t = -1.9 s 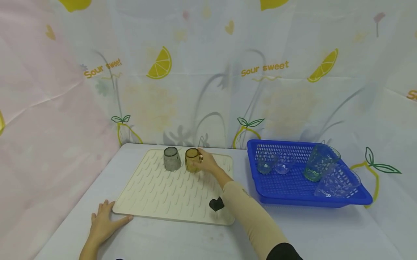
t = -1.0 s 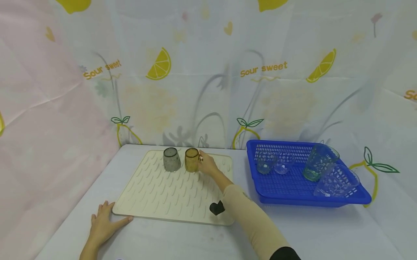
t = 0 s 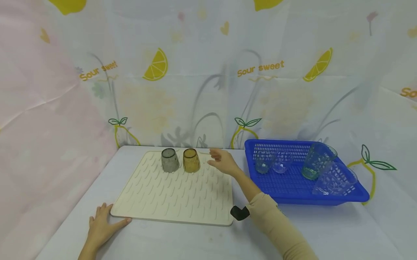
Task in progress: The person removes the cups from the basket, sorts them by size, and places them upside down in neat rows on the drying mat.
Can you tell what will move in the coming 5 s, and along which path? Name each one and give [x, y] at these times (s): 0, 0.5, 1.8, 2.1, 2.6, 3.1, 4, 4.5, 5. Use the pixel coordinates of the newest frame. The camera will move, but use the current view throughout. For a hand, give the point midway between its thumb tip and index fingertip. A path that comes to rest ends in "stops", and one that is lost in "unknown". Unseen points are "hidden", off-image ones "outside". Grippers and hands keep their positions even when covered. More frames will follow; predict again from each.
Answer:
right hand: [205, 156] [220, 155] [263, 154] [263, 154] [261, 155] [259, 156] [259, 162] [257, 161] [259, 153]

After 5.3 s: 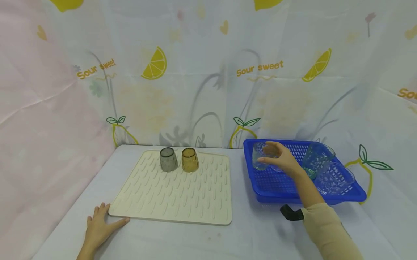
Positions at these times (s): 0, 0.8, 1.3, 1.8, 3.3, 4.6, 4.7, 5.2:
pale green glass cup: [261, 156] [256, 158] [250, 163] [242, 169] [226, 179] [225, 173] [227, 172] [230, 170]
left hand: [113, 212] [126, 204] [158, 188] [189, 181] [223, 176] [215, 170] stops
right hand: [260, 151] [255, 154] [249, 159] [240, 166] [222, 176] [226, 182] [228, 179] [234, 168]

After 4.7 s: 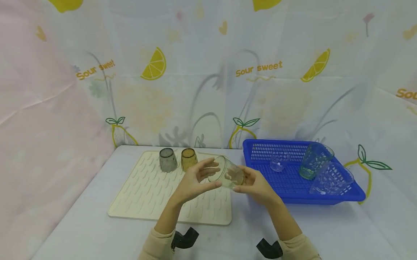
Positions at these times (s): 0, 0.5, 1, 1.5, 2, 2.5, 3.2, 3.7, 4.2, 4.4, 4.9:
pale green glass cup: [226, 172] [229, 170] [229, 172] [227, 167] [225, 165] [222, 163] [219, 157] [217, 154] [212, 154] [210, 155] [209, 157]
left hand: [214, 170] [215, 173] [217, 178] [195, 186] [153, 195] [118, 212] [113, 214] stops
right hand: [228, 179] [233, 168] [232, 165] [231, 161] [227, 159] [224, 156] [221, 151] [217, 147] [208, 150] [206, 151] [205, 152]

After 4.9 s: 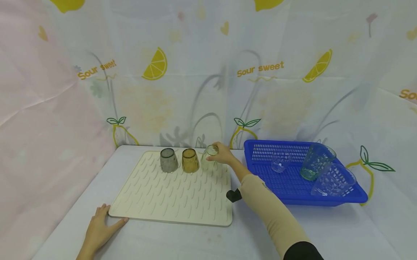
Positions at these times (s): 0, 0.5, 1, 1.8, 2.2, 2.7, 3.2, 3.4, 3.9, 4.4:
right hand: [206, 152] [203, 155] [205, 156] [214, 148] [224, 150] [233, 155] [250, 161] [256, 162] [273, 160] [284, 154]

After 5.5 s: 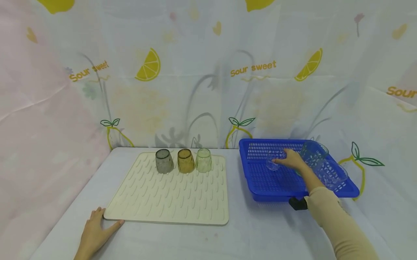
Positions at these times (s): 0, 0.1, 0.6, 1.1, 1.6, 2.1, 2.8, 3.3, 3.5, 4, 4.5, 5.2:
small clear glass cup: [274, 160] [274, 160] [274, 160] [274, 160] [274, 159] [274, 159] [270, 157] [265, 150] [263, 147] [257, 145] [251, 154] [238, 161]
left hand: [109, 216] [109, 216] [110, 216] [109, 216] [110, 216] [110, 216] [109, 217] [110, 216] [110, 216] [110, 216] [110, 216] [170, 189]
right hand: [276, 156] [275, 156] [277, 152] [274, 151] [273, 153] [272, 155] [269, 153] [264, 146] [264, 143] [259, 141] [252, 147] [237, 157]

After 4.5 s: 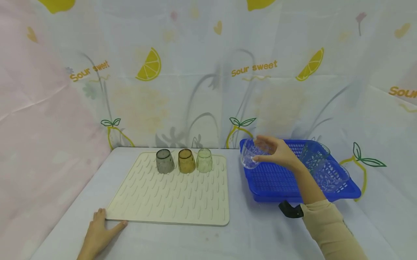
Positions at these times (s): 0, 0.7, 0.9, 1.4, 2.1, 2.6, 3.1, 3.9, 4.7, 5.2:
small clear glass cup: [251, 154] [239, 161] [236, 166] [227, 174] [222, 179] [219, 180] [221, 178] [225, 179] [225, 175] [231, 159]
left hand: [111, 216] [171, 189] [185, 183] [210, 176] [217, 175] [216, 176] [217, 174] [210, 182] [207, 186] [167, 198]
right hand: [252, 147] [238, 157] [233, 161] [225, 170] [219, 175] [217, 181] [214, 189] [232, 175] [227, 169] [232, 152]

